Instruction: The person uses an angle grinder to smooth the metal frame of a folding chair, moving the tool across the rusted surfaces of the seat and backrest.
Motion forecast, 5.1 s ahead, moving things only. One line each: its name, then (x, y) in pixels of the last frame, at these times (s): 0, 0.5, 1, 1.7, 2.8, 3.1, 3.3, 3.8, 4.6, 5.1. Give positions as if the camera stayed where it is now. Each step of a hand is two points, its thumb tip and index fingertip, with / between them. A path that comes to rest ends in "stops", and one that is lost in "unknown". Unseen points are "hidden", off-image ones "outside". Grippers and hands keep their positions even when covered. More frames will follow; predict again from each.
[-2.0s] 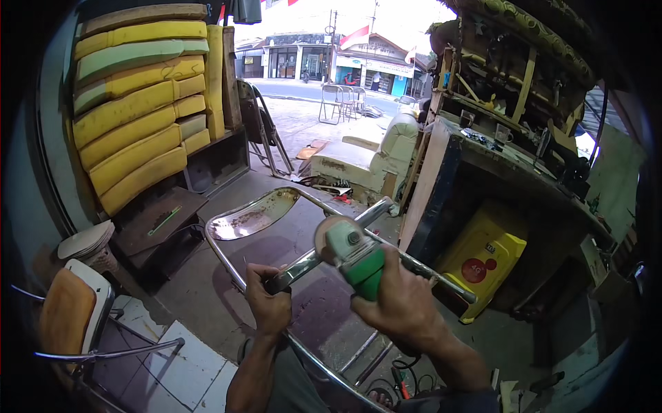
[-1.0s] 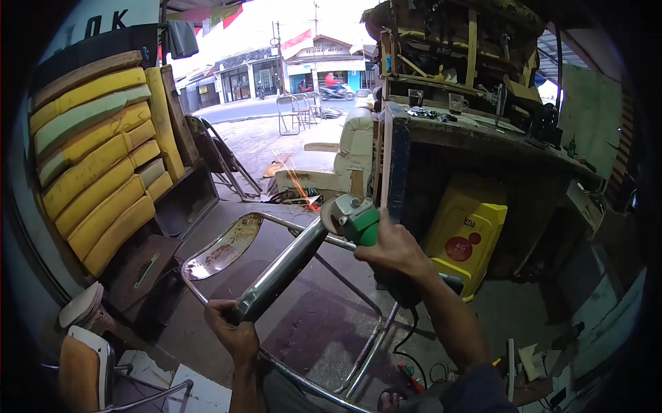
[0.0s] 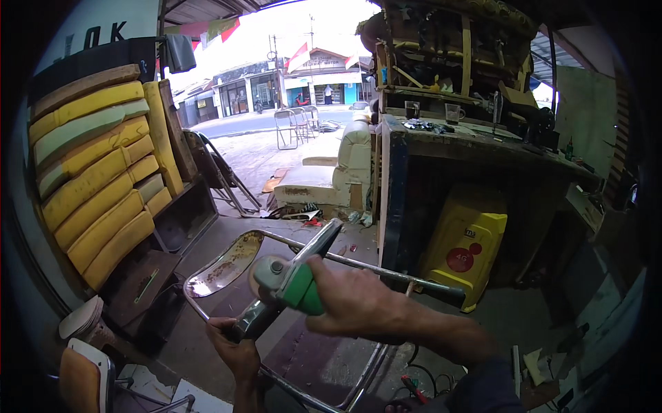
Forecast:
green angle grinder: (306, 289) (348, 240) (371, 224) (378, 226) (379, 219) (377, 215) (373, 218) (372, 225) (373, 209) (366, 206)
rusty metal folding chair: (281, 293) (282, 293) (290, 280) (292, 278) (300, 277) (299, 277) (296, 278) (294, 279) (298, 276) (304, 278)
left hand: (246, 338)/(230, 325) (247, 337)/(231, 324) (249, 326)/(231, 326) (246, 329)/(231, 327) (255, 325)/(235, 325) (252, 324)/(235, 323) (251, 324)/(234, 323) (252, 326)/(233, 324) (255, 325)/(238, 323) (259, 326)/(243, 321)
right hand: (315, 317)/(322, 274) (344, 261)/(357, 222) (363, 241)/(377, 215) (373, 235)/(383, 217) (370, 232)/(381, 211) (369, 232)/(380, 210) (365, 234)/(378, 211) (364, 240)/(379, 213) (364, 224)/(380, 202) (359, 225)/(371, 195)

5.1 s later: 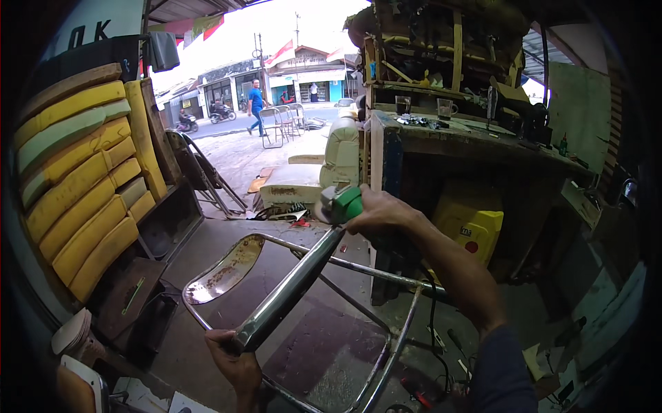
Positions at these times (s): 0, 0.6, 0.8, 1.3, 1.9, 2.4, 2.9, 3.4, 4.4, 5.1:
green angle grinder: (358, 209) (364, 209) (348, 229) (273, 293) (403, 264) (503, 262) (529, 260) (493, 240) (490, 277) (467, 287)
rusty metal folding chair: (294, 288) (293, 289) (284, 294) (273, 314) (285, 294) (339, 293) (341, 290) (255, 309) (281, 285) (290, 288)
left hand: (249, 342)/(231, 338) (248, 350)/(231, 337) (248, 349)/(232, 336) (262, 337)/(234, 333) (252, 339)/(244, 328) (277, 355)/(274, 340) (291, 363)/(289, 352) (252, 390)/(238, 392) (324, 360)/(311, 359) (271, 357)/(274, 354)
right hand: (351, 229)/(362, 196) (361, 230)/(373, 198) (348, 255)/(357, 215) (286, 329)/(291, 269) (395, 295)/(412, 251) (494, 286)/(502, 239) (530, 271)/(529, 232) (489, 250)/(493, 219) (482, 284)/(495, 265) (457, 298)/(475, 273)

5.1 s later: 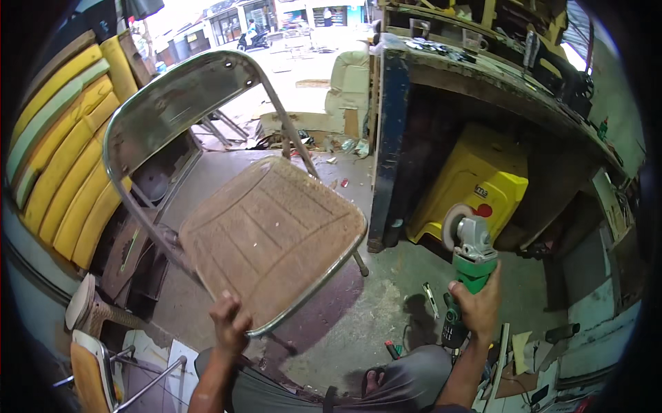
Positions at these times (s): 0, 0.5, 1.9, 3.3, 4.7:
green angle grinder: (472, 273) (356, 257) (347, 256) (351, 224) (373, 226)
rusty metal folding chair: (271, 240) (261, 211) (255, 220) stops
left hand: (249, 315)/(249, 315) (234, 284)/(219, 259) (218, 267)/(224, 262) (214, 268)/(224, 262) (205, 265)/(219, 261)
right hand: (457, 284)/(485, 255) (348, 272)/(367, 234) (339, 275)/(365, 243) (349, 243)/(372, 206) (363, 240)/(391, 213)

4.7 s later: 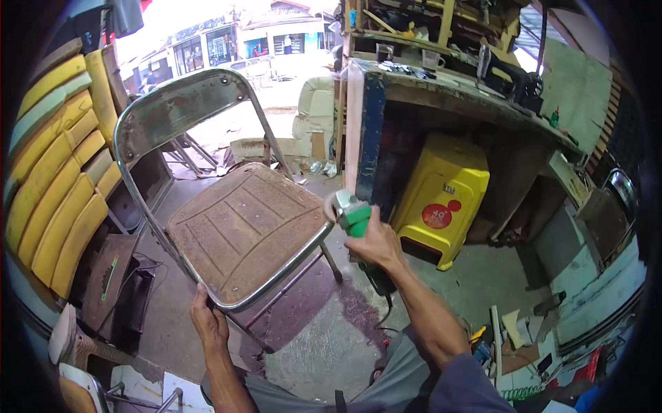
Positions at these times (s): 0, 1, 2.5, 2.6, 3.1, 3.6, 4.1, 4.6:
green angle grinder: (358, 227) (354, 241) (351, 208) (350, 206) (366, 221) (361, 233) (352, 236) (304, 283)
right hand: (351, 240)/(372, 214) (344, 252)/(368, 227) (350, 222)/(360, 187) (351, 223)/(360, 187) (358, 235)/(379, 206) (351, 248)/(371, 218) (350, 252)/(368, 220) (309, 304)/(317, 264)

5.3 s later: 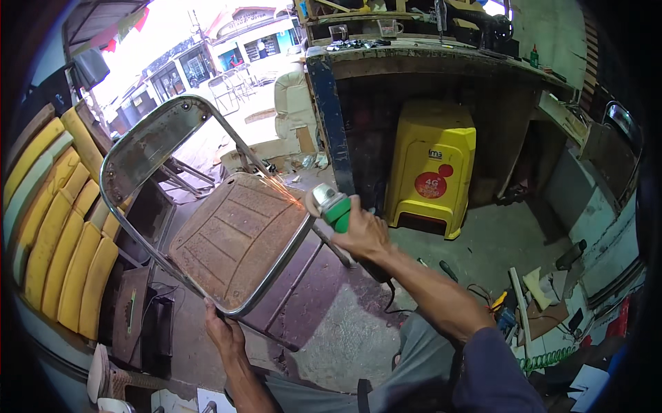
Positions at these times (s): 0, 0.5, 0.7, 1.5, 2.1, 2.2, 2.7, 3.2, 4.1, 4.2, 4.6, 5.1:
green angle grinder: (341, 219) (291, 297) (296, 305) (334, 249) (308, 276) (320, 262) (345, 209) (276, 291) (340, 200) (342, 194) (312, 246) (249, 301)
left hand: (204, 298)/(215, 288) (204, 299)/(215, 289) (205, 299)/(215, 289) (204, 300)/(213, 290) (202, 300)/(213, 290) (203, 301)/(214, 290) (206, 299)/(216, 290) (206, 300)/(215, 289) (210, 300)/(219, 290) (210, 299)/(219, 289) (217, 306)/(223, 298) (209, 318)/(231, 295)
right hand: (337, 235)/(354, 202) (300, 317)/(301, 275) (302, 324)/(305, 283) (327, 265)/(344, 233) (310, 297)/(322, 258) (317, 282)/(333, 246) (339, 224)/(359, 193) (291, 308)/(294, 272) (342, 221)/(356, 186) (343, 216)/(356, 182) (319, 271)/(323, 227) (261, 322)/(253, 274)

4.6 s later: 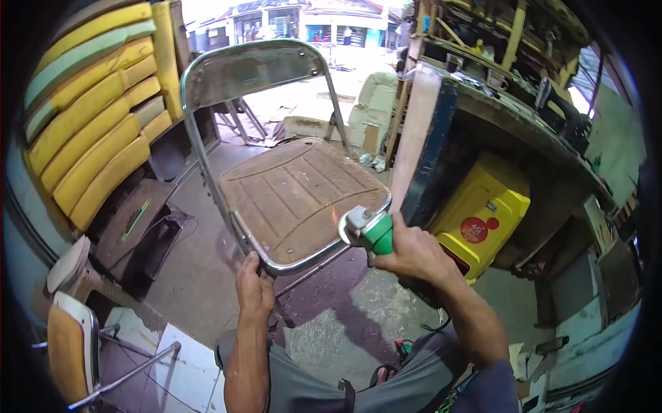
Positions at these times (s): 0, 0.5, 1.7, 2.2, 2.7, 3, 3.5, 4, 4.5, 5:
green angle grinder: (382, 235) (303, 261) (263, 189) (253, 188) (246, 179) (245, 171) (238, 169) (234, 168) (232, 173) (236, 176)
left hand: (250, 252)/(259, 247) (233, 261)/(269, 248) (259, 255)/(283, 256) (260, 257)/(277, 257) (259, 255)/(276, 256) (258, 257)/(272, 255) stops
right hand: (380, 260)/(396, 222) (309, 287)/(319, 236) (259, 211)/(273, 174) (250, 205)/(265, 172) (242, 194)/(260, 164) (240, 187)/(257, 158) (229, 183)/(248, 156) (229, 181)/(244, 157) (230, 186)/(243, 161) (233, 190)/(248, 162)

